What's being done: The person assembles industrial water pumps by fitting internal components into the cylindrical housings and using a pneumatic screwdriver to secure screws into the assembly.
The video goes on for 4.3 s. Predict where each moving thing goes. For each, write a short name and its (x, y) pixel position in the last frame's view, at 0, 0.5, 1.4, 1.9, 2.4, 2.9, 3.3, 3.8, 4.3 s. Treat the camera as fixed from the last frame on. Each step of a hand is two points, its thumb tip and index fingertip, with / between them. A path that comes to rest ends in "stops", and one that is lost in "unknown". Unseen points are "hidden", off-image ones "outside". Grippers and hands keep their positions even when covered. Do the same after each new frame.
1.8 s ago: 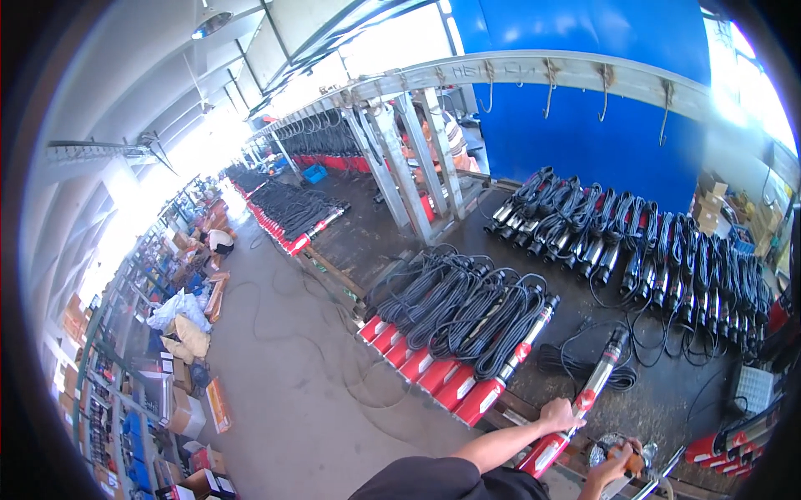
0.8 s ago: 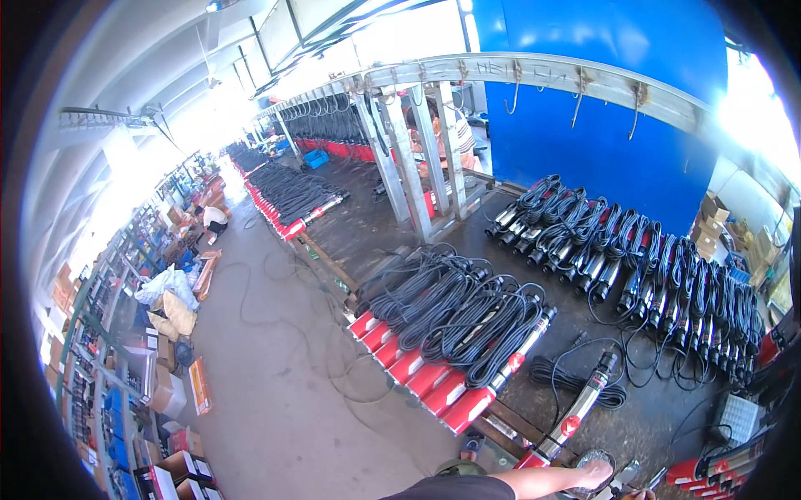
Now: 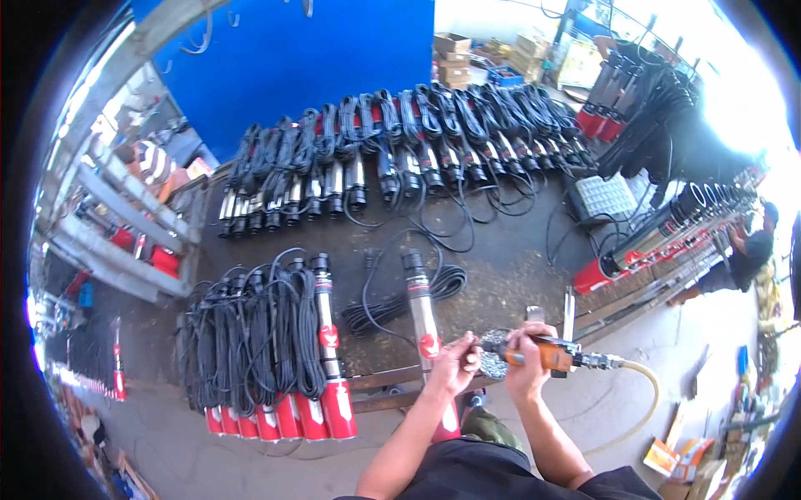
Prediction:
orange pneumatic screwdriver: (546, 356) (484, 312) (443, 264) (460, 259) (472, 275) (490, 287) (464, 266) (450, 240) (455, 249)
left hand: (466, 334)/(475, 341) (433, 300)/(438, 308) (402, 297)/(407, 296) (415, 294)/(422, 291) (413, 288)/(421, 289) (431, 299)/(436, 301) (430, 280)/(435, 282) (432, 283)/(440, 282) (460, 362)/(428, 349)
right hand: (524, 340)/(531, 333) (461, 298)/(465, 289) (423, 265)/(420, 257) (437, 253)/(438, 252) (447, 270)/(448, 263) (471, 282)/(472, 270) (447, 264)/(448, 251) (436, 237)/(436, 234) (436, 247)/(438, 244)

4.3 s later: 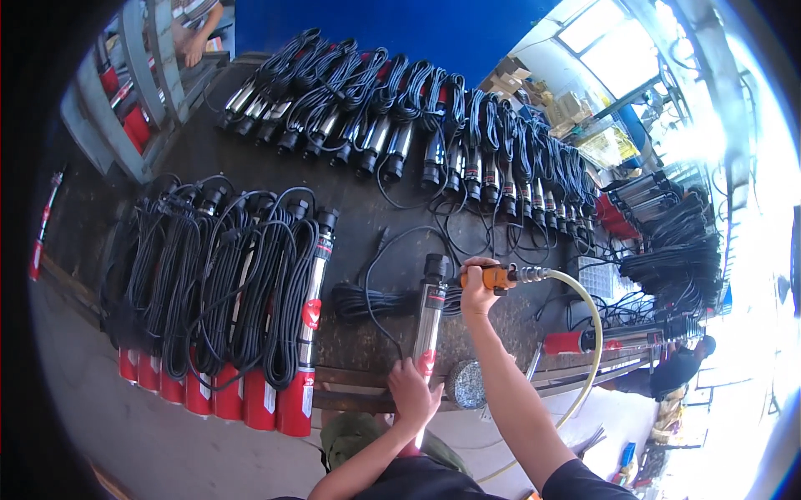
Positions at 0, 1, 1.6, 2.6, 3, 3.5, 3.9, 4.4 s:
steel pump with red base: (424, 360) (359, 347) (371, 359) (403, 365) stops
orange pneumatic screwdriver: (493, 278) (483, 385) stops
long shiny metal cable guard: (533, 362) (533, 362) (527, 371) (517, 437) (484, 371) (481, 390) (459, 329) (420, 243)
left hand: (437, 382)/(412, 361) (371, 383)/(345, 355) (392, 379)/(373, 350) (504, 409)/(504, 405) (483, 325)/(479, 323) (437, 251)/(430, 263) (416, 266)/(418, 271) (420, 255)/(420, 256)
right hand: (474, 267)/(476, 264) (394, 319)/(370, 328) (510, 383)/(518, 386) (518, 407)/(515, 393) (476, 373)/(471, 373) (462, 398)/(455, 398) (445, 338)/(441, 339) (416, 278)/(423, 277)

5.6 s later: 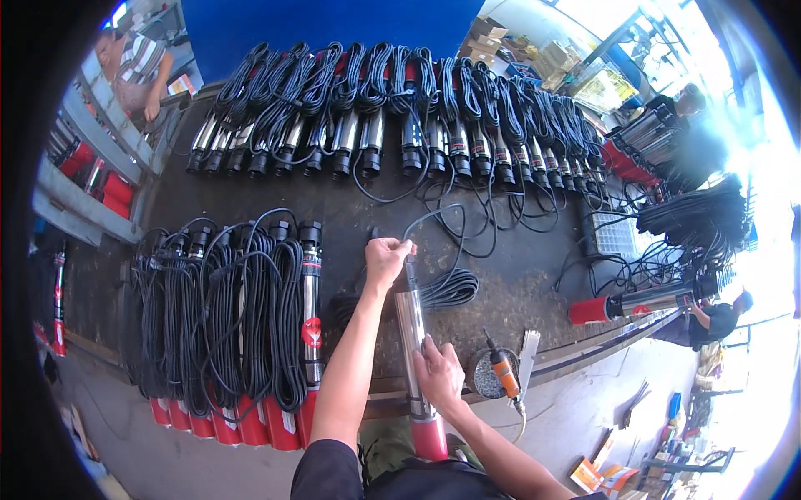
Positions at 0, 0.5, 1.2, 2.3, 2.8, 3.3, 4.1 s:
orange pneumatic screwdriver: (504, 372) (504, 372) (504, 372) (504, 372) (504, 372) (504, 372) (546, 368)
long shiny metal cable guard: (417, 325) (411, 337) (409, 337) (421, 339) (420, 347) (417, 346) (410, 348)
left hand: (408, 241)/(411, 248) (408, 303)/(383, 297) (409, 310)/(380, 292) (423, 312)/(396, 289) (419, 311)/(393, 290) (420, 309)/(392, 289) (407, 310)/(384, 284)
right hand: (418, 355)/(429, 337) (409, 349)/(425, 324) (483, 385)/(484, 381) (409, 283)/(412, 273) (420, 278)/(419, 278) (414, 290)/(424, 288) (541, 354)/(543, 340)

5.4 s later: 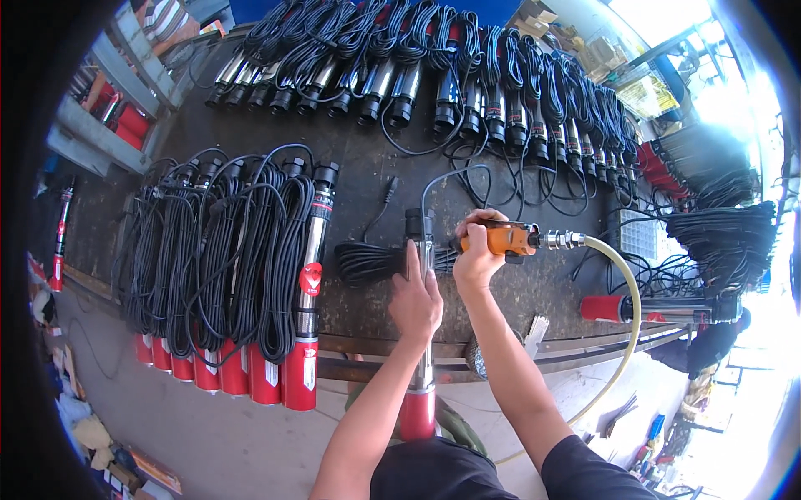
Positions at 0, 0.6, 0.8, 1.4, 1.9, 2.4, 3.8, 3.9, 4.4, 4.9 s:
orange pneumatic screwdriver: (503, 239) (503, 238) (505, 236) (497, 240) (498, 235) (504, 235) (495, 226) (497, 231) (484, 227) (478, 225)
right hand: (471, 227)/(480, 215) (474, 226)/(482, 215) (474, 225)/(481, 214) (467, 226)/(474, 216) (466, 222)/(471, 212) (473, 222)/(474, 215) (463, 217)/(466, 210) (466, 219)/(470, 212) (451, 219)/(452, 216) (446, 218)/(446, 215)

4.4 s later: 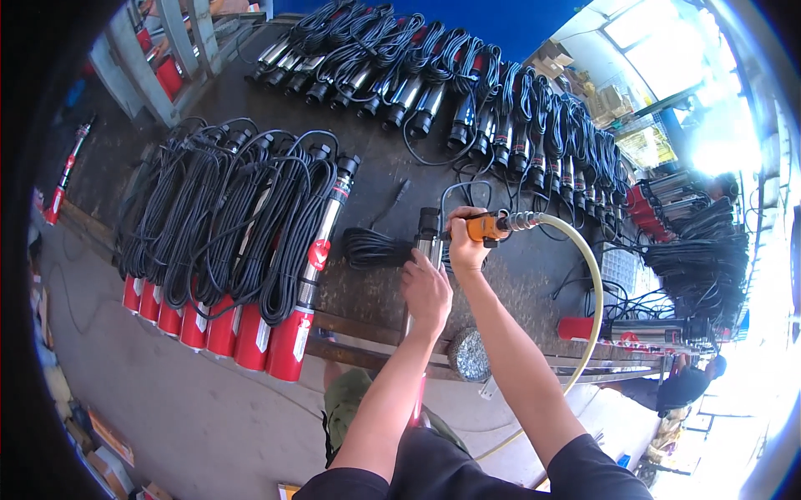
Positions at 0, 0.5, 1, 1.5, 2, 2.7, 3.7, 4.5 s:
orange pneumatic screwdriver: (484, 227) (482, 228) (550, 312) (583, 459) (587, 466) (595, 468) (486, 409) (475, 384)
left hand: (438, 269)/(411, 250) (437, 268)/(412, 251) (438, 269)/(416, 253) (472, 352)/(468, 353) (477, 352)/(476, 353) (489, 353)/(491, 359) (406, 353)/(412, 357) (375, 354)/(382, 354)
right hand: (456, 219)/(457, 217) (453, 217)/(453, 214) (496, 268)/(508, 259) (547, 416)/(560, 414) (545, 420)/(556, 416) (550, 422)/(561, 416) (444, 374)/(454, 369) (432, 352)/(436, 349)

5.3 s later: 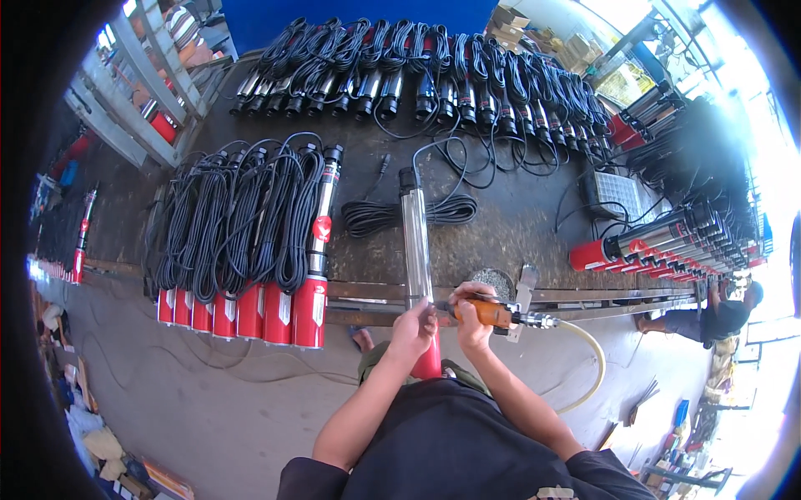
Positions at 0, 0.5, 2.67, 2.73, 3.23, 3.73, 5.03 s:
steel pump with red base: (419, 275) (420, 274) (358, 239) (350, 241) (352, 241) (357, 236) hidden
orange pneumatic screwdriver: (487, 314) (474, 296) (499, 296) (499, 296) (499, 296) (499, 296) (615, 311)
coiled black power cable: (411, 214) (411, 214) (502, 128) (465, 137) (327, 252) (327, 252) hidden
round dish of screws: (491, 292) (491, 292) (491, 292) (491, 292) (491, 292) (491, 292) (612, 307)
flat perforated metal strips: (522, 300) (522, 300) (522, 300) (522, 300) (522, 300) (527, 296) (622, 335)
left hand: (423, 300)/(428, 306) (430, 309)/(423, 318) (385, 260)/(379, 241) (376, 266)/(368, 247) (386, 296)/(385, 273) (415, 322)/(414, 313) (589, 314)/(580, 304)
right hand: (463, 303)/(469, 290) (450, 292)/(454, 284) (506, 160)/(479, 128) (473, 154)/(442, 129) (318, 263)/(350, 242) (511, 289)/(533, 294) (619, 347)/(623, 346)

